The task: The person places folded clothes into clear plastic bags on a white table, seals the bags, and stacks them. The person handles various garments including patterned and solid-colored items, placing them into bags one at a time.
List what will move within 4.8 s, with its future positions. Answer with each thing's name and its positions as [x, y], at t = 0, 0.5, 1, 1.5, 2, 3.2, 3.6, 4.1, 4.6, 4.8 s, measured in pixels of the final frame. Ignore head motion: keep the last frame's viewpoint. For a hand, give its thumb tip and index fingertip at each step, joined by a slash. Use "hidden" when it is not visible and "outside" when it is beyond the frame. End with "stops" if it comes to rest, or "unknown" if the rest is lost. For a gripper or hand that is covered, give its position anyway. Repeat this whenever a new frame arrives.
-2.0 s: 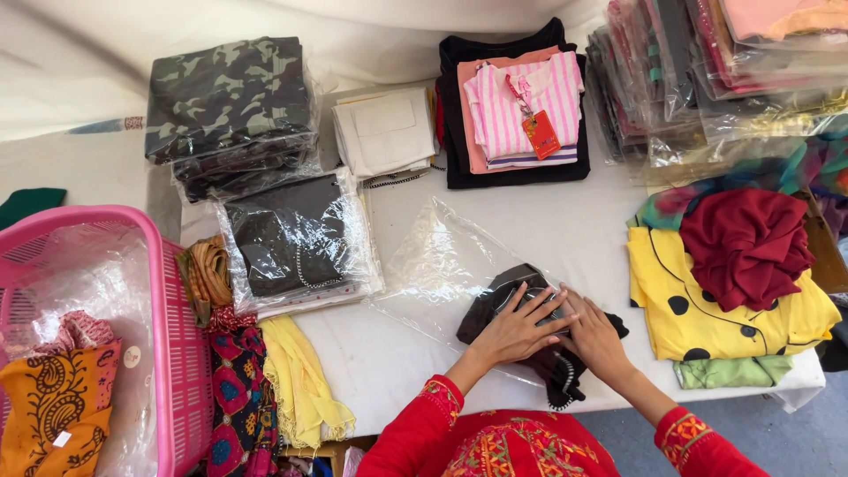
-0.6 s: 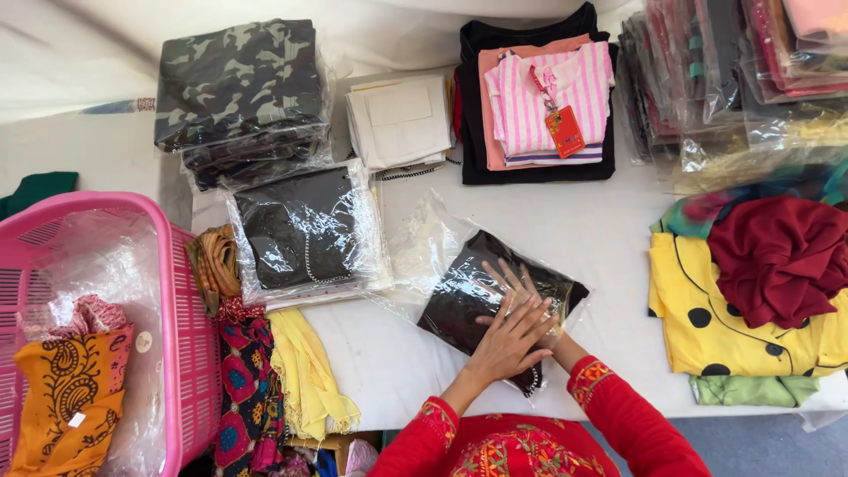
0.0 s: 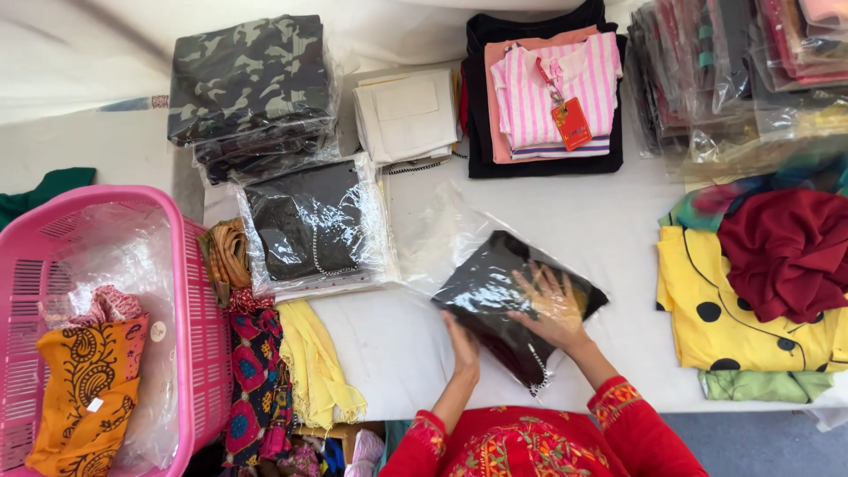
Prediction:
folded black garment: [517, 302] [534, 317] [501, 287] [498, 282] [484, 266] [493, 243] [493, 247] [492, 244] [488, 243] [481, 241]
clear plastic bag: [493, 286] [505, 292] [506, 290] [506, 290] [508, 285] [512, 275] [513, 279] [510, 278] [505, 276] [493, 271]
left hand: [443, 316]/[451, 307] [452, 303]/[462, 300] [448, 303]/[466, 297] [451, 304]/[467, 301] [451, 305]/[470, 306] [455, 276]/[462, 275] [455, 277]/[468, 274] [456, 276]/[467, 274] [456, 291]/[442, 287] [455, 302]/[457, 299]
right hand: [510, 318]/[515, 274] [522, 333]/[537, 290] [482, 302]/[494, 260] [463, 277]/[468, 235] [447, 275]/[444, 236] [506, 325]/[514, 304] [501, 339]/[505, 332] [513, 304]/[516, 282] [502, 326]/[500, 323] [480, 307]/[471, 286]

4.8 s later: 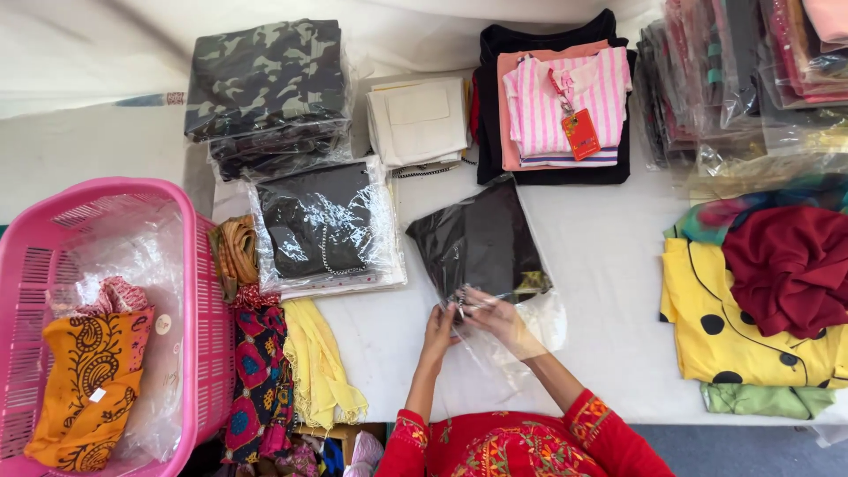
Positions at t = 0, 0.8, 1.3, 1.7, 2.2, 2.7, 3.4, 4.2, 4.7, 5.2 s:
folded black garment: [480, 246] [478, 251] [476, 246] [475, 247] [478, 254] [482, 254] [489, 240] [491, 241] [484, 214] [489, 216]
clear plastic bag: [490, 276] [491, 286] [490, 282] [489, 286] [491, 289] [490, 283] [490, 253] [491, 246] [484, 218] [489, 221]
left hand: [451, 305]/[453, 303] [475, 311]/[454, 280] [494, 323]/[482, 286] [484, 326]/[480, 291] [441, 337]/[435, 328] [432, 331]/[432, 329] [419, 306]/[414, 290] [428, 275]/[413, 228] [418, 236]/[414, 207] [413, 245]/[417, 224]
right hand: [476, 310]/[468, 290] [517, 369]/[519, 329] [522, 317]/[523, 285] [529, 326]/[525, 288] [552, 307]/[559, 289] [561, 307]/[562, 305] [574, 269]/[577, 260] [553, 236]/[556, 183] [539, 229]/[535, 184] [556, 212]/[548, 197]

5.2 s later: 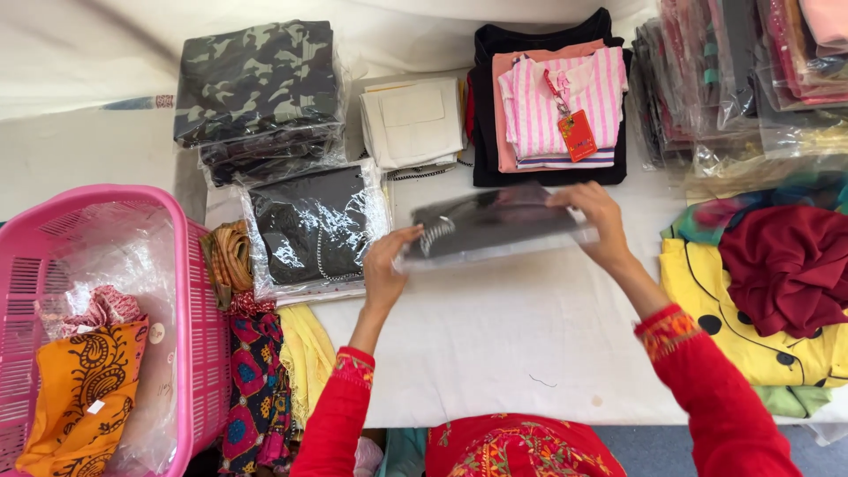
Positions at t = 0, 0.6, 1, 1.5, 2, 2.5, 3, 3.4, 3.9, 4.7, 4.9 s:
folded black garment: [493, 221] [496, 274] [496, 273] [494, 273] [491, 275] [497, 277] [502, 275] [509, 276] [324, 219] stops
clear plastic bag: [493, 227] [498, 280] [496, 278] [494, 278] [491, 279] [498, 282] [502, 279] [510, 278] [325, 224] stops
left hand: [415, 253]/[419, 232] [422, 325]/[420, 317] [435, 315]/[421, 305] [493, 287]/[477, 256] [493, 287]/[477, 257] [430, 294]/[427, 283] [445, 304]/[446, 310] [455, 298]/[446, 287] [271, 265]/[260, 254] [325, 204]/[297, 175] [325, 204]/[297, 175]
right hand: [562, 220]/[554, 205] [592, 306]/[593, 288] [545, 306]/[571, 285] [510, 300]/[524, 261] [508, 298]/[521, 261] [554, 286]/[569, 262] [561, 311]/[572, 306] [556, 323]/[566, 296] [394, 251]/[391, 236] [324, 209]/[330, 164] [324, 210]/[330, 164]

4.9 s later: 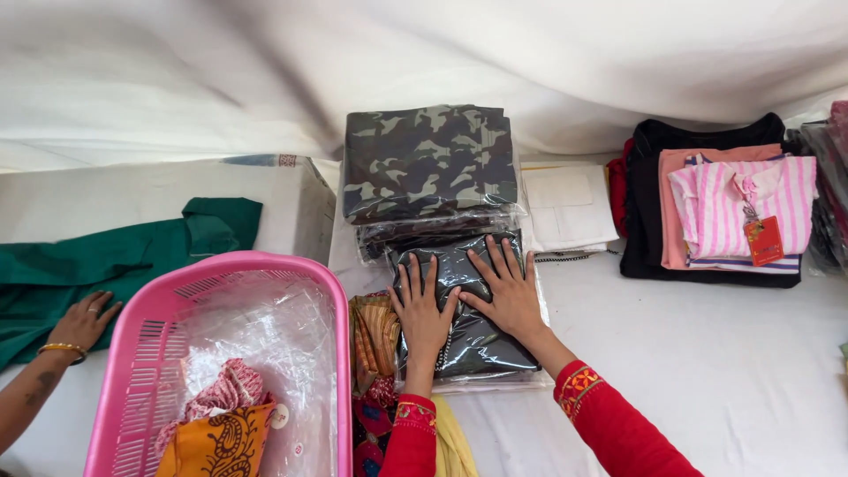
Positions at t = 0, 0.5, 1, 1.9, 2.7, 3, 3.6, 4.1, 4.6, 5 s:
clear plastic bag with round sticker: hidden hidden hidden [202, 454] [231, 435] [177, 456] [530, 416] [583, 407] [625, 407] [625, 439]
left hand: [458, 289]/[432, 256] [456, 289]/[430, 256] [313, 400]/[316, 381] outside [270, 473]/[265, 466] outside [608, 465]/[622, 447] outside/[639, 473] outside outside
right hand: [461, 296]/[471, 249] [459, 296]/[469, 250] [638, 304]/[633, 289] [676, 426]/[699, 402] [681, 427]/[703, 402] [683, 429]/[704, 404] [710, 445]/[709, 415] [622, 461]/[610, 415] [686, 460]/[673, 425] [680, 444]/[666, 427]

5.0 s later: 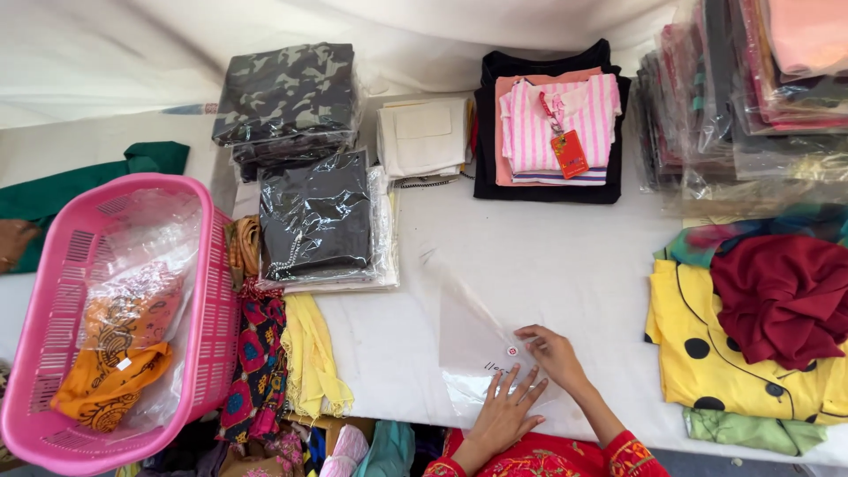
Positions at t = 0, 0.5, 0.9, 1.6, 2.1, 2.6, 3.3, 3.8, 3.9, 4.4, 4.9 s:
clear plastic bag with round sticker: [484, 342] [507, 318] [483, 321] [467, 332] [450, 321] [480, 348] [457, 359] [373, 362] [360, 361] outside [100, 409]
left hand: [543, 418]/[543, 379] [532, 383]/[516, 344] [523, 396]/[515, 344] [460, 298]/[455, 282] [496, 351]/[486, 346] [505, 406]/[497, 393] [381, 349]/[385, 314] [360, 344]/[360, 354] [365, 356]/[365, 365] [281, 401]/[269, 401] [196, 397]/[146, 396]
right hand: [529, 345]/[520, 332] [565, 370]/[564, 353] [552, 355]/[562, 325] [543, 337]/[563, 302] [540, 327]/[514, 332] [565, 320]/[585, 290] [598, 315]/[626, 282] [527, 340]/[522, 321] [497, 346]/[489, 332] [444, 375]/[432, 356] [474, 361]/[467, 352]

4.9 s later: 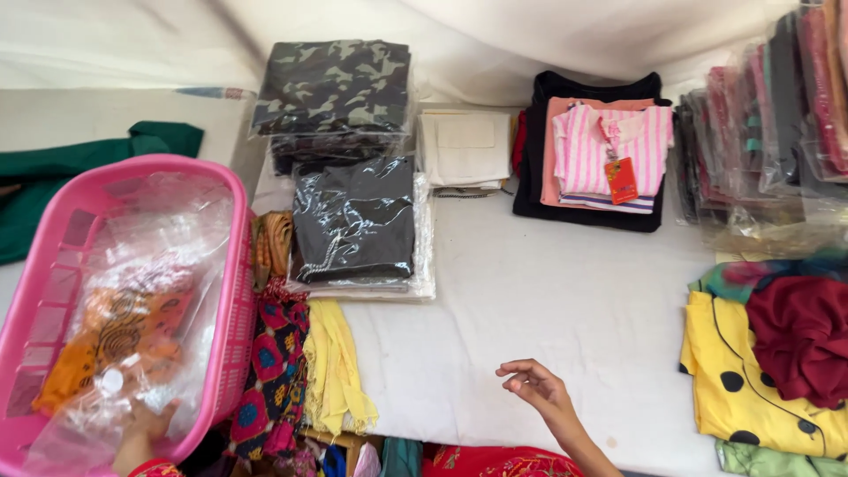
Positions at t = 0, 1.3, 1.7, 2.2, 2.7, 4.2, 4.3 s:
clear plastic bag with round sticker: [117, 404] [116, 313] stops
clear plastic bag: hidden [170, 341] [155, 305] [209, 365] [473, 343] [518, 324] [519, 323]
left hand: [188, 393]/[131, 388] [212, 369]/[209, 345] [181, 356]/[168, 356] [291, 367]/[275, 341] [533, 417]/[533, 404] [510, 393]/[518, 359] [511, 391]/[517, 357]
right hand: [512, 380]/[502, 370] [474, 375]/[469, 369] [479, 375]/[472, 369] [487, 375]/[479, 371] [499, 391]/[500, 324] [594, 350]/[590, 349] [597, 346]/[594, 342]

